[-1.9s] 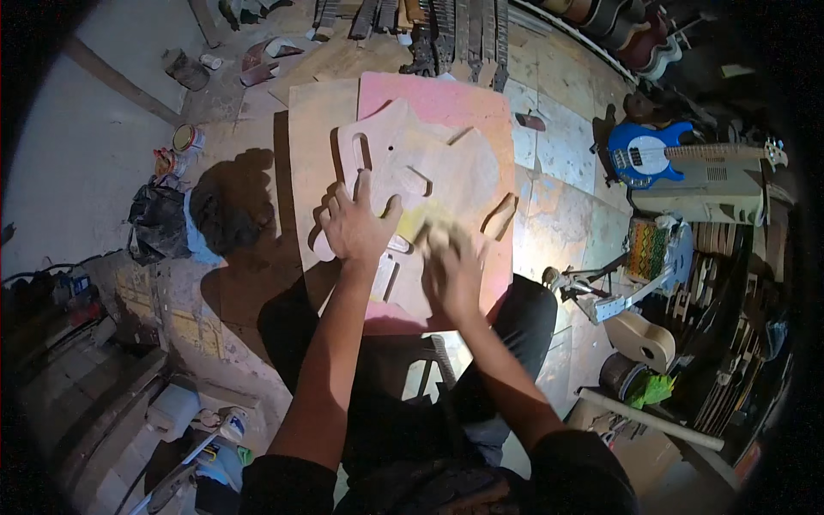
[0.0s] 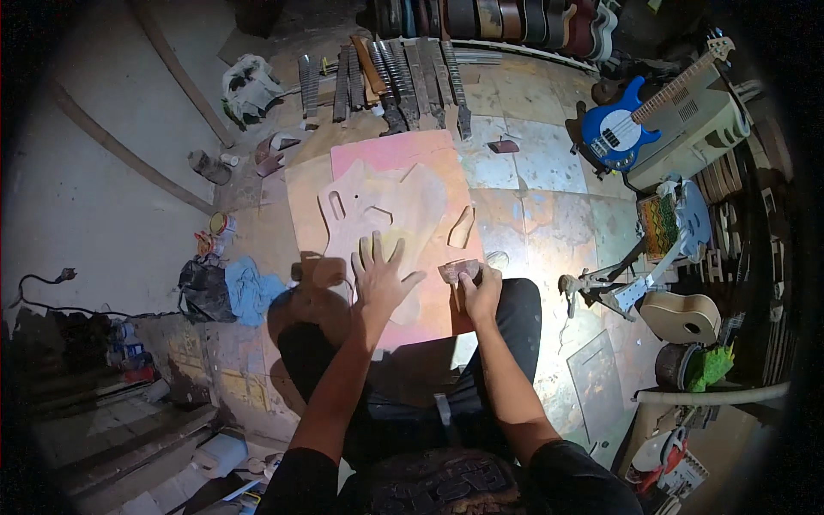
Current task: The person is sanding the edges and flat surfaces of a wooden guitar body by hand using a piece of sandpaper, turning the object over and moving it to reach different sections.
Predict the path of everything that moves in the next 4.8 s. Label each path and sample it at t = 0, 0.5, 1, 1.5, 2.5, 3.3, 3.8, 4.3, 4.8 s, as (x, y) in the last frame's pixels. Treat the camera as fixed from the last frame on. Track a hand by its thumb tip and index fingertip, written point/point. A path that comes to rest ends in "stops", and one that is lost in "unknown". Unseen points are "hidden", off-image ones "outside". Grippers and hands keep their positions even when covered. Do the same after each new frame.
unfinished wooden guitar body: (382, 234) (384, 232) (388, 233) (387, 234) (387, 234) (386, 248) (394, 258) (397, 256) (403, 258)
piece of brown sandpaper: (461, 270) (466, 268) (471, 267) (474, 272) (423, 286) (459, 251) (476, 261) (468, 245) (459, 247)
rectangular wooden sanding block: (449, 274) (460, 284) (464, 290) stops
left hand: (422, 274)/(401, 241) (430, 264)/(399, 230) (401, 267)/(372, 239) (393, 271)/(366, 247) (357, 249)/(336, 253) (362, 302)/(335, 271) (370, 305)/(355, 270) (407, 264)/(390, 228) (411, 262)/(390, 254)
right hand: (464, 274)/(476, 266) (465, 272)/(473, 270) (477, 270)/(477, 270) (480, 270)/(479, 269) (428, 277)/(427, 279) (457, 258)/(463, 248) (474, 269)/(472, 254) (469, 242)/(463, 243) (456, 238)/(458, 246)

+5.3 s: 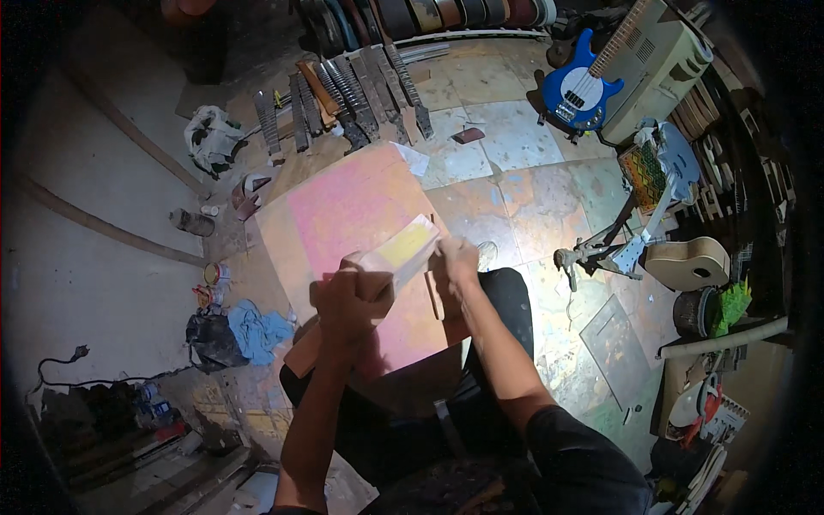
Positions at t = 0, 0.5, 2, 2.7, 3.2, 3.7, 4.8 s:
piece of brown sandpaper: (440, 245) (443, 244) (430, 255) (432, 252) (447, 242) (453, 313) (420, 303)
left hand: (389, 282)/(364, 284) (392, 280)/(364, 279) (391, 277)/(363, 260) (391, 271)/(363, 259) (383, 277)/(358, 259) (401, 299)/(402, 279) (399, 292)/(387, 266)
right hand: (441, 242)/(441, 254) (435, 245)/(437, 253) (430, 245)/(432, 258) (429, 246)/(433, 259) (449, 231)/(444, 244) (463, 299)/(424, 301) (412, 302)/(407, 292)

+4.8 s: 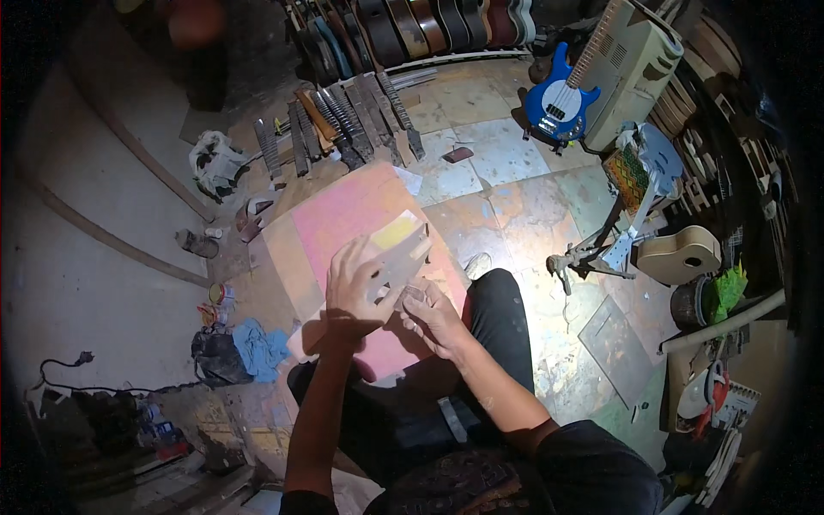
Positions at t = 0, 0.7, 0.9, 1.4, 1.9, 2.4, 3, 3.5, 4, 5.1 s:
unfinished wooden guitar body: (373, 277) (348, 233) (353, 258) (348, 300) (371, 309) (366, 308) (373, 310) (371, 303) (375, 290) (375, 280)
piece of brown sandpaper: (415, 297) (447, 284) (438, 274) (376, 317) (373, 370) (370, 375) (372, 358) (438, 288) (412, 246) (411, 251)
left hand: (394, 287)/(382, 262) (315, 293)/(268, 271) (327, 319)/(288, 308) (342, 358)/(317, 342) (371, 369)/(344, 332) (368, 370)/(336, 335) (375, 363)/(349, 333) (383, 350)/(344, 321) (384, 342)/(344, 311) (389, 331)/(348, 303)
right hand: (407, 295)/(402, 289) (437, 283)/(434, 281) (425, 269)/(420, 270) (368, 324)/(367, 315) (379, 369)/(369, 359) (376, 376)/(363, 367) (378, 369)/(369, 359) (430, 290)/(432, 274) (405, 251)/(411, 243) (405, 244)/(409, 240)

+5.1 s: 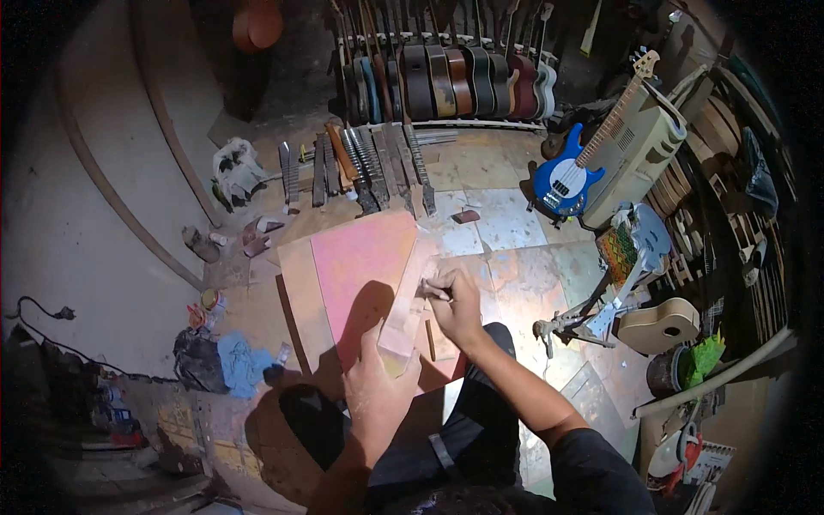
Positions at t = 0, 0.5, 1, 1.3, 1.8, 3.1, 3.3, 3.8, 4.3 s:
piece of brown sandpaper: (436, 290) (434, 290) (435, 286) (432, 275) (432, 271) (469, 254) (460, 262) (439, 257) (438, 257)
left hand: (413, 353)/(379, 324) (414, 354)/(379, 327) (418, 350)/(383, 323) (416, 351)/(383, 326) (414, 351)/(379, 327) (398, 350)/(368, 329) stops
right hand: (431, 283)/(437, 280) (429, 281)/(434, 281) (432, 279)/(437, 276) (430, 273)/(438, 270) (432, 269)/(439, 266) (461, 252)/(464, 247) (444, 271)/(449, 241) (423, 273)/(423, 246) (424, 276)/(426, 244)

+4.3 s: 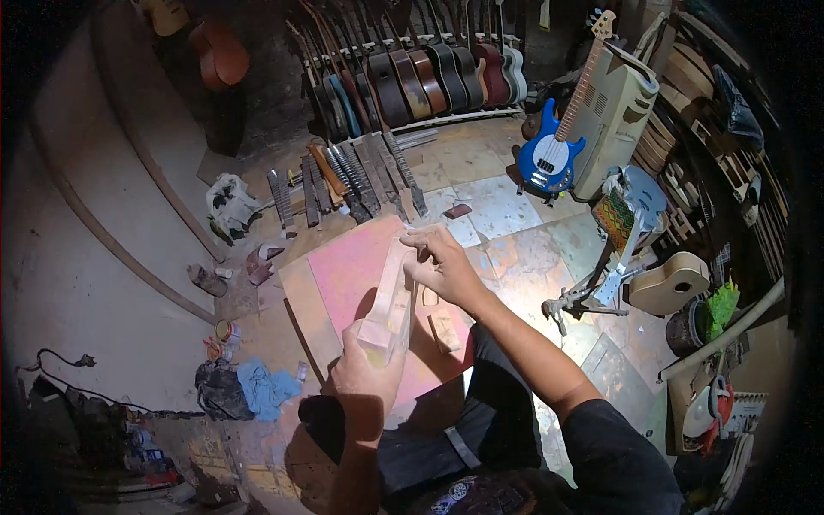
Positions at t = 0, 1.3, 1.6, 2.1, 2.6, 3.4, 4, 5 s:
unfinished wooden guitar body: (391, 301) (389, 307) (394, 303) (392, 303) (384, 309) (376, 308) (387, 292) (370, 289)
piece of brown sandpaper: (420, 251) hidden hidden hidden (490, 340) (446, 319) (428, 279) (418, 286)
left hand: (397, 347)/(363, 328) (385, 338)/(355, 319) (385, 340)/(355, 320) (383, 342)/(355, 323) (383, 342)/(341, 317) (386, 299)/(371, 253) (399, 280)/(390, 255) (387, 281)/(366, 258)
right hand: (409, 271)/(407, 241) (657, 487)/outside (659, 503)/outside (657, 496)/outside (517, 346)/(467, 323) (440, 316)/(437, 317) (421, 279)/(423, 283) (416, 278)/(416, 284)

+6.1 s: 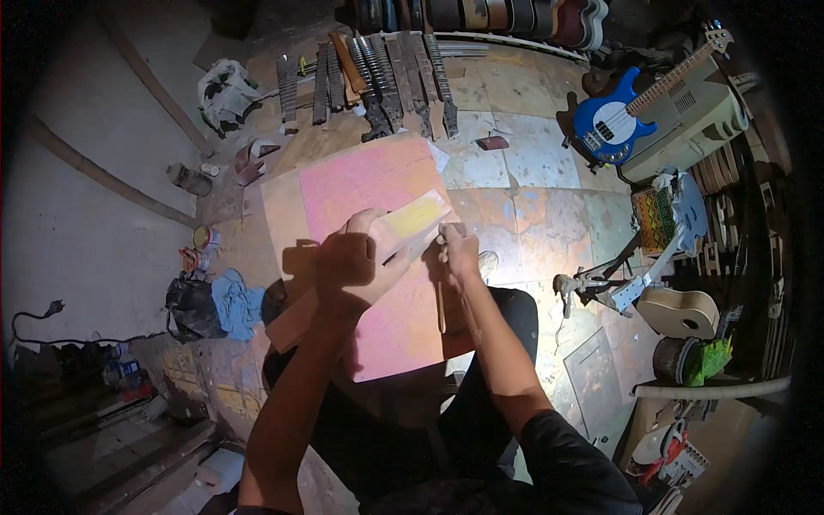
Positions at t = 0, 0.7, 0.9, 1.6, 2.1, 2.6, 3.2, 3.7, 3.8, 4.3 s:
piece of brown sandpaper: (449, 232) (444, 237) (448, 233) (450, 229) (439, 237) (431, 236) (455, 226) (446, 229) (433, 238) (435, 235)

